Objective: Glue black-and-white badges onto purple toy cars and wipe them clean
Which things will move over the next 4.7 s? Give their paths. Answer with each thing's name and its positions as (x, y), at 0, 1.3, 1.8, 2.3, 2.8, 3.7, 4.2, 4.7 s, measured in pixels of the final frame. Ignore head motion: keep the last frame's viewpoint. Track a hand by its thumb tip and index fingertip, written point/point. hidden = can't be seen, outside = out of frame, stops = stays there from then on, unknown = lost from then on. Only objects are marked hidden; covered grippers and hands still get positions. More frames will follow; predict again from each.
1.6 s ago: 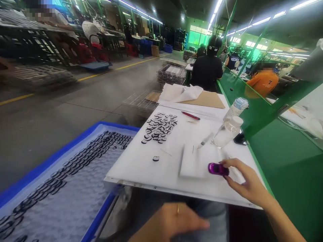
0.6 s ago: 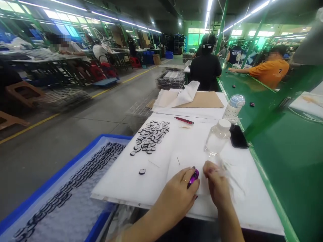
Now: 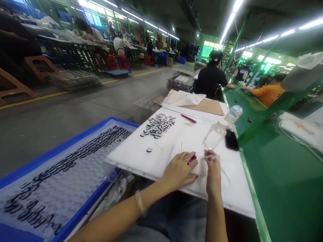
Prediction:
purple toy car: (192, 160) (192, 171) (195, 178) (196, 179) stops
glue syringe: (212, 157) (222, 166) (212, 173) (222, 164) (219, 157) (218, 171) (215, 169) (206, 142)
left hand: (195, 176)/(196, 164) (187, 180)/(196, 160) (196, 175)/(195, 155) (196, 174)/(195, 155) (195, 172)/(195, 156) (196, 172)/(195, 156) (198, 175)/(195, 157) (198, 177)/(194, 159)
right hand: (210, 159)/(209, 155) (211, 162)/(209, 162) (209, 165)/(205, 175) (225, 157)/(220, 169) (217, 141)/(215, 161) (207, 151)/(209, 169) (205, 149)/(206, 171) (194, 138)/(193, 135)

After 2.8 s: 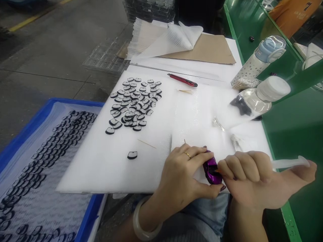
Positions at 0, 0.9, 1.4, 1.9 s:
glue syringe: (270, 165) (280, 206) (277, 205) (235, 132)
left hand: (218, 182)/(214, 155) (220, 182)/(213, 155) (225, 187)/(213, 156) (226, 192)/(213, 160)
right hand: (308, 163)/(267, 180) (301, 221)/(269, 214) unknown

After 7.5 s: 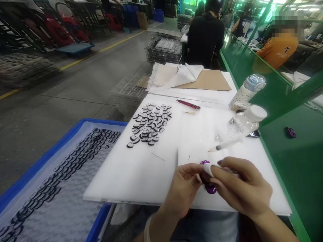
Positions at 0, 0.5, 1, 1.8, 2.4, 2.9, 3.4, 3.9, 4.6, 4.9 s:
purple toy car: (208, 177) (208, 177) (208, 177) (210, 175) (208, 175) (209, 175) (319, 226) hidden hidden hidden
purple toy car: (290, 132) (290, 132) (290, 132) (290, 132) (290, 132) (290, 132) (290, 132) outside (209, 181) (211, 182)
glue syringe: (227, 143) (227, 143) (227, 143) (227, 143) (227, 143) (227, 143) (227, 143) (227, 143) (223, 142) (254, 153)
white wiping cloth: (211, 169) (205, 176) (238, 186) (227, 186) (213, 184) (248, 166) stops
black-and-white badge: (204, 176) (199, 176) (211, 184) (211, 180) (211, 181) (211, 182) hidden hidden hidden hidden
left hand: (203, 175)/(207, 169) (206, 175)/(207, 170) (210, 189)/(214, 180) (204, 179)/(210, 171) (206, 186)/(210, 173) (221, 214)/(211, 181) (205, 185)/(211, 183) (205, 186)/(212, 184) (210, 200)/(212, 183) (208, 197)/(218, 180)
right hand: (216, 181)/(210, 177) (214, 184)/(206, 184) (233, 181)/(228, 179) (220, 180)/(218, 177) (216, 190)/(212, 185) (226, 175)/(232, 172) (320, 225)/outside (309, 152)/(314, 154) (219, 152)/(222, 148) (236, 153)/(232, 147)

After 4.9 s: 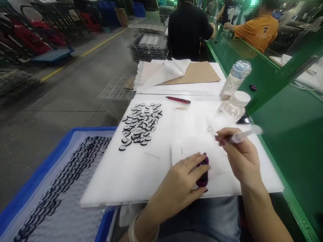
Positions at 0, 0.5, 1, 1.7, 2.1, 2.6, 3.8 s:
purple toy car: (203, 171) (206, 170) (206, 169) (208, 168) (209, 168) (208, 168) (205, 168)
glue syringe: (239, 137) (243, 157) (246, 157) (251, 172) (257, 171) (257, 176) hidden
left hand: (203, 186)/(210, 168) (215, 181)/(209, 160) (214, 180)/(209, 160) (221, 186)/(209, 158) (220, 184)/(208, 159) (220, 184)/(208, 159) (223, 185)/(208, 161)
right hand: (222, 140)/(218, 134) (286, 148)/(247, 166) (280, 149)/(244, 166) (249, 164)/(238, 178) (241, 179)/(248, 179) (243, 173)/(249, 184) unknown

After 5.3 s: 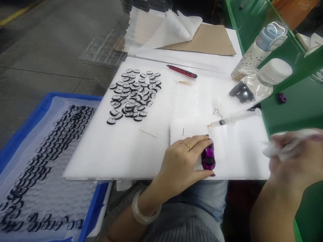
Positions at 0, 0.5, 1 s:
purple toy car: (208, 155) (207, 153) (211, 149)
white wiping cloth: hidden (208, 161) (274, 218)
left hand: (212, 171)/(212, 143) (212, 172)/(208, 141) (269, 232)/(259, 176)

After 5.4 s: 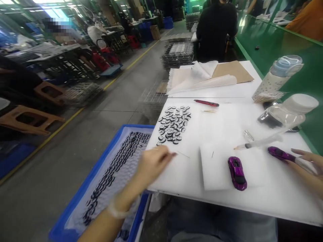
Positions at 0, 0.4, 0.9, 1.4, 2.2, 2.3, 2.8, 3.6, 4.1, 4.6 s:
white wiping cloth: hidden hidden hidden (319, 200) (307, 123) (305, 125) (300, 127) (234, 174) (254, 190) (260, 184)
small bunch of black-and-white badges: (166, 153) (181, 165) (183, 166) (184, 169) (179, 167) stops
black-and-white badge: hidden hidden hidden hidden (239, 180) (237, 177) (233, 177) (227, 176) (240, 183) (241, 179)
left hand: (169, 150)/(162, 157) (188, 167)/(186, 155) (185, 169)/(188, 167) (189, 177)/(188, 175) (238, 180)/(242, 174) (235, 177)/(239, 172) (232, 178)/(233, 172) (234, 177)/(233, 171) (244, 187)/(241, 176) (241, 182)/(240, 171)

